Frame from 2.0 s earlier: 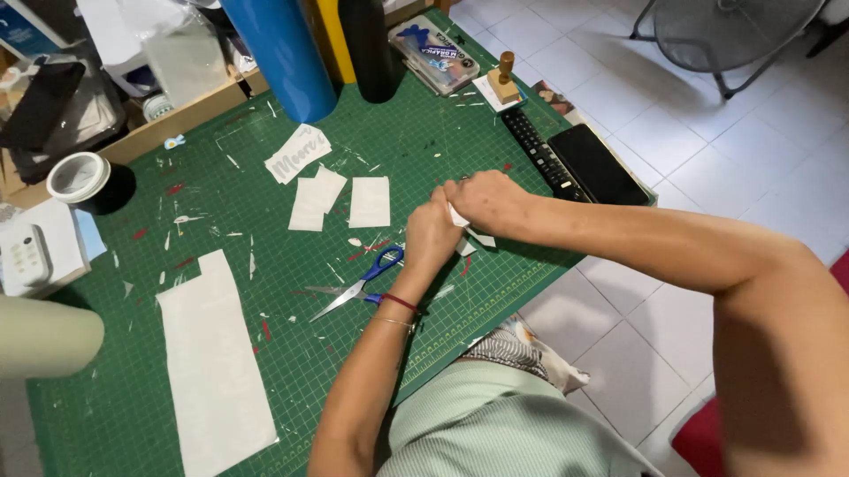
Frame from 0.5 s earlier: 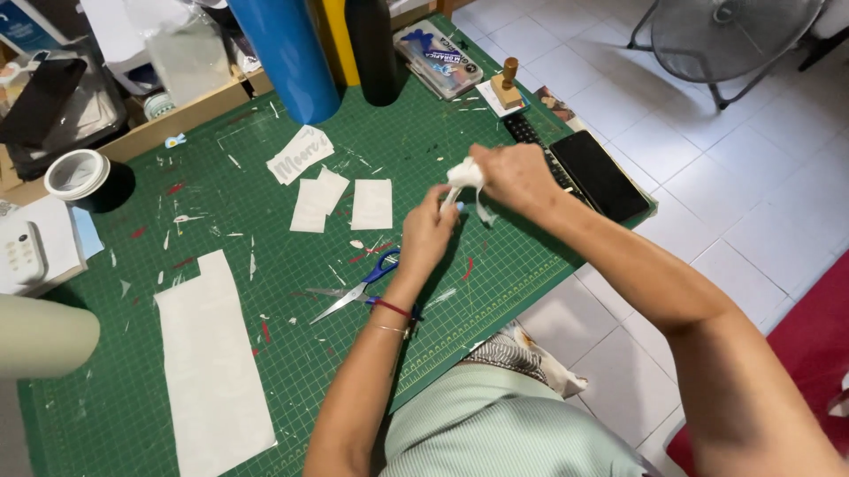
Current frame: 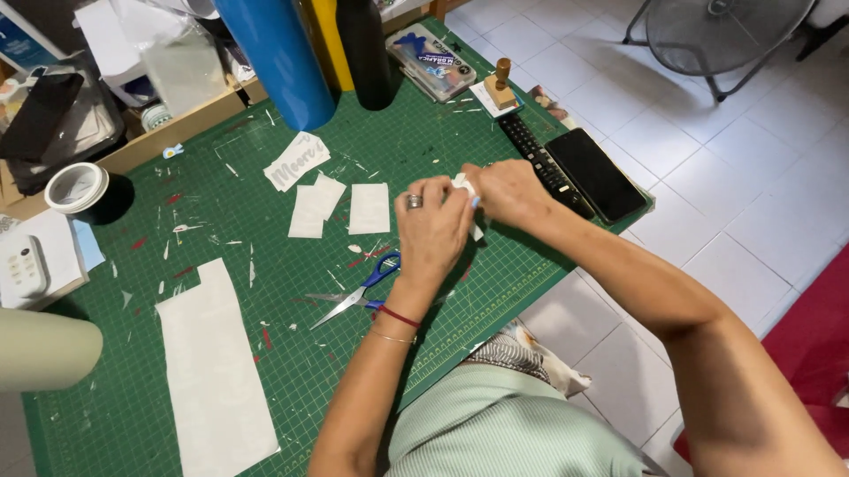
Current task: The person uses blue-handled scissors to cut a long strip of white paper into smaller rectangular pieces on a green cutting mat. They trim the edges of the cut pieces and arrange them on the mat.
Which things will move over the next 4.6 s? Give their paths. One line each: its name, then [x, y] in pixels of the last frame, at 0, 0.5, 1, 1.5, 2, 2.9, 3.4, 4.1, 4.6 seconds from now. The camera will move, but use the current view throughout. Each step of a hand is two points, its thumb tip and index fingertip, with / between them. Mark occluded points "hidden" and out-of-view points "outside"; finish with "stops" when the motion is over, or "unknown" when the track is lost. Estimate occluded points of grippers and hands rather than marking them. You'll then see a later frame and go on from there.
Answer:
crumpled wad of white paper scraps: [467, 193] [471, 208] [471, 208] [456, 224] [469, 229] [458, 115] [463, 120] [460, 128] [454, 132]
left hand: [474, 199]/[461, 197] [471, 202]/[466, 190] [457, 213]/[459, 184] [444, 226]/[440, 221] [458, 235]/[454, 216] [457, 391]/[454, 351] [437, 397]/[439, 362] [431, 396]/[435, 363] [379, 431]/[386, 398]
right hand: [475, 198]/[476, 186] [467, 220]/[473, 222] [465, 227]/[454, 172] [462, 225]/[464, 216] [476, 226]/[475, 213] [454, 109]/[459, 94] [465, 111]/[476, 111] [457, 116]/[460, 107] [453, 116]/[451, 104]

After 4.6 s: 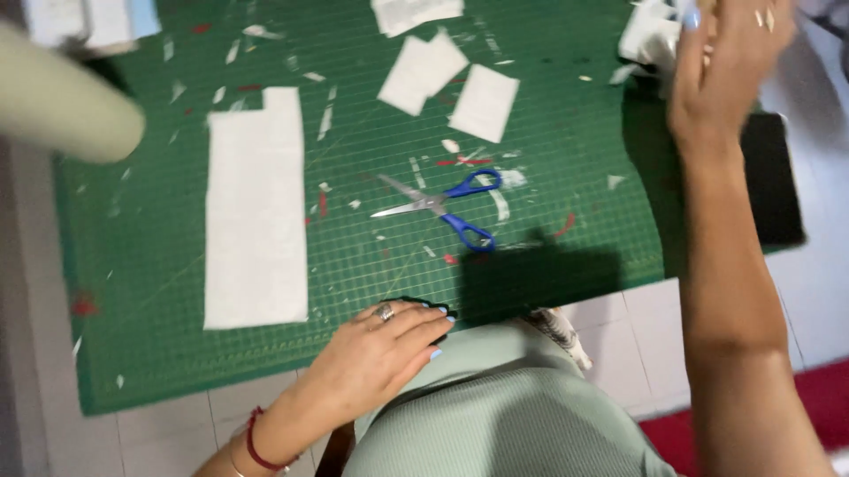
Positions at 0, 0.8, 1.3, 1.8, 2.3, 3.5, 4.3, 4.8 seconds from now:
blue-handled scissors: [434, 203] [443, 209] [460, 216] [464, 217] [451, 209] [473, 237] [429, 227] [422, 234]
long notched white paper sheet: [256, 215] [259, 210] [248, 198] [247, 179] [254, 143] hidden [284, 122] [296, 160]
left hand: [431, 353]/[448, 323] [219, 115]/[214, 122] [199, 104]/[199, 103] [154, 66]/[161, 85] [138, 50]/[122, 69] unknown
right hand: [700, 16]/outside [491, 220]/[481, 195] [497, 228]/[492, 208] [495, 223]/[504, 222] [496, 229]/[500, 222] [469, 288]/[467, 238] [440, 266]/[437, 247] [432, 268]/[438, 257]

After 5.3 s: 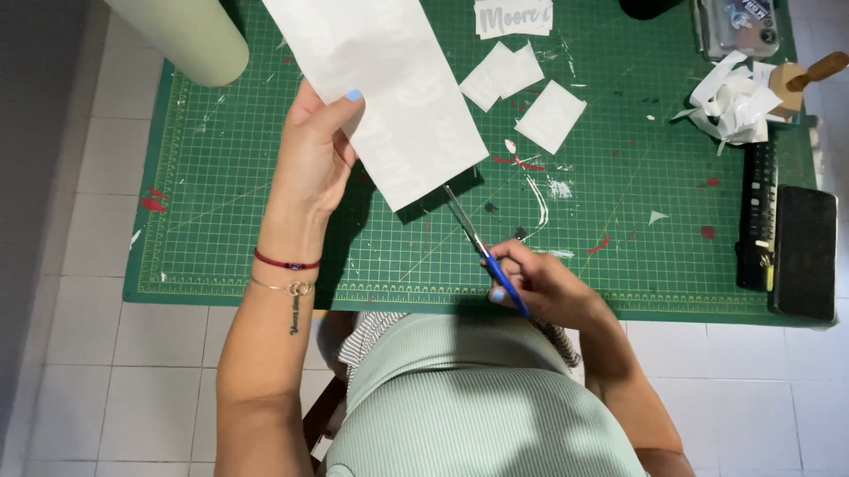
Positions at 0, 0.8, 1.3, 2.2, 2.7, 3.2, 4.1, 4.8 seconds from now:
blue-handled scissors: [483, 252] [473, 244] [473, 239] [479, 241] [486, 233] [492, 231] [484, 232] [482, 226]
long notched white paper sheet: [381, 80] [396, 76] [400, 78] [406, 81] [430, 85] [441, 92] [440, 94] [451, 110]
left hand: [359, 97]/[352, 53] [369, 96]/[363, 49] [377, 100]/[374, 49] [383, 98]/[375, 44] [416, 116]/[414, 75] [437, 140]/[442, 101] [429, 111]/[440, 98] [409, 62]/[414, 16]
right hand: [491, 295]/[488, 275] [476, 291]/[472, 261] [474, 283]/[471, 252] [476, 279]/[477, 255] [476, 272]/[478, 239] [477, 265]/[480, 238] [474, 269]/[482, 251] [475, 268]/[478, 242]

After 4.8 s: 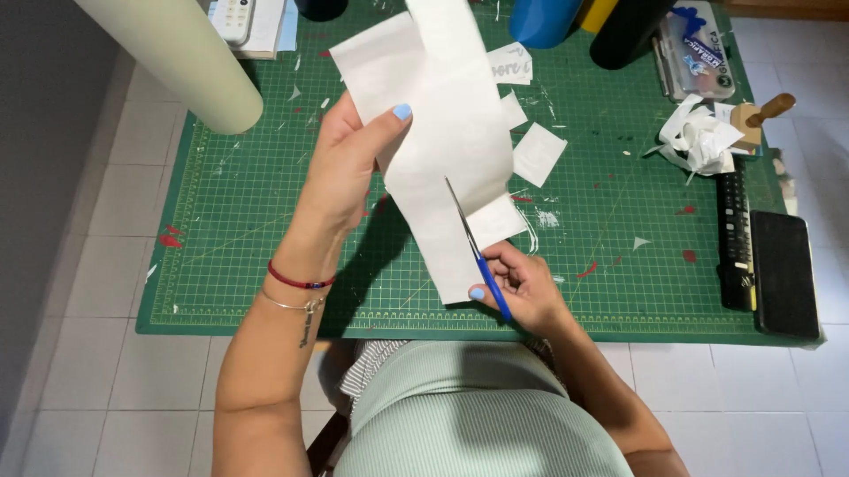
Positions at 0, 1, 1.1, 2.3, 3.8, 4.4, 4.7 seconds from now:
blue-handled scissors: [476, 252] [478, 243] [478, 243] [458, 261] [448, 260] stops
long notched white paper sheet: [442, 148] [451, 162] [451, 162] [444, 182] [433, 197] stops
left hand: [405, 111]/[408, 74] [404, 93]/[444, 109] [403, 95]/[443, 110] [397, 149]/[430, 164] [366, 167]/[383, 164] [353, 163]/[367, 184] [358, 167]/[370, 191]
right hand: [471, 291]/[473, 267] [469, 278]/[471, 252] [469, 277]/[472, 251] [448, 292]/[450, 272] [441, 292]/[439, 273] [436, 297]/[433, 281] [440, 294]/[437, 276]

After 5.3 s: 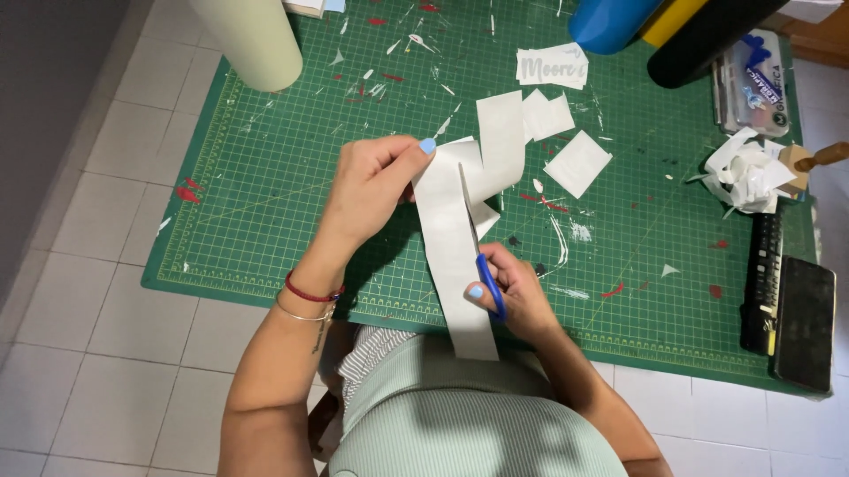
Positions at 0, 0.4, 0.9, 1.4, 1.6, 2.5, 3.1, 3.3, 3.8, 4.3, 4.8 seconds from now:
blue-handled scissors: [479, 252] [475, 240] [431, 187] [438, 181] [536, 150] [674, 158] [677, 202] [601, 235] [561, 216] [563, 201] [563, 198]
long notched white paper sheet: [478, 189] [476, 187] [439, 156] [417, 170] stops
white paper strip: hidden hidden [417, 227] [388, 216] [420, 234] [515, 175] [549, 121] [572, 117] [579, 126] [583, 133] [580, 137]
left hand: [422, 148]/[428, 182] [423, 150]/[423, 188] [376, 121]/[382, 145] [355, 116]/[358, 137] [463, 143]/[461, 153] [496, 169]/[503, 165] [517, 109]/[532, 119] [526, 99]/[551, 107] [537, 103]/[567, 107] [539, 109]/[568, 111] [543, 113]/[571, 116]
right hand: [466, 285]/[467, 266] [460, 276]/[462, 253] [427, 228]/[428, 215] [434, 216]/[434, 192] [471, 191]/[497, 155] [618, 157]/[648, 153] [634, 219]/[639, 209] [583, 264]/[576, 250] [549, 249]/[542, 237] [548, 234]/[541, 223] [549, 232]/[540, 221]

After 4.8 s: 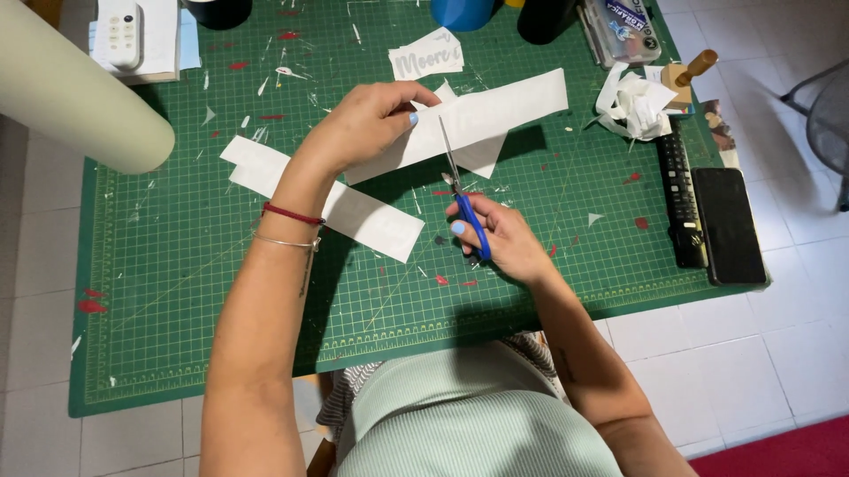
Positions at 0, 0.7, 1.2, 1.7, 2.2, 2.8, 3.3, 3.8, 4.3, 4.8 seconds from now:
blue-handled scissors: [458, 189] [458, 190] [459, 188] [448, 192] [461, 185] [477, 169] [472, 180] [406, 225] [437, 206] [454, 218]
long notched white paper sheet: [328, 201] [328, 201] [328, 201] [328, 201] [328, 201] [328, 201] [327, 201] [330, 219] stops
white paper strip: [451, 127] [446, 136] [405, 159] [383, 160] [371, 139] [400, 94] stops
short white paper rectangle: hidden hidden [483, 126] [470, 147] stops
left hand: [406, 116]/[435, 109] [407, 122]/[439, 113] [409, 132]/[442, 116] [393, 139]/[413, 120] [381, 109]/[406, 106] [293, 83]/[312, 60] [335, 220]/[333, 179] [361, 238]/[347, 200] [442, 261]/[430, 219] [430, 254]/[429, 217]
right hand: [454, 227]/[446, 218] [452, 227]/[451, 222] [450, 226]/[449, 219] [441, 222]/[447, 224] [461, 205]/[450, 212] [465, 193]/[457, 190] [446, 215]/[455, 187] [423, 252]/[424, 222] [434, 236]/[443, 203] [429, 242]/[445, 207]

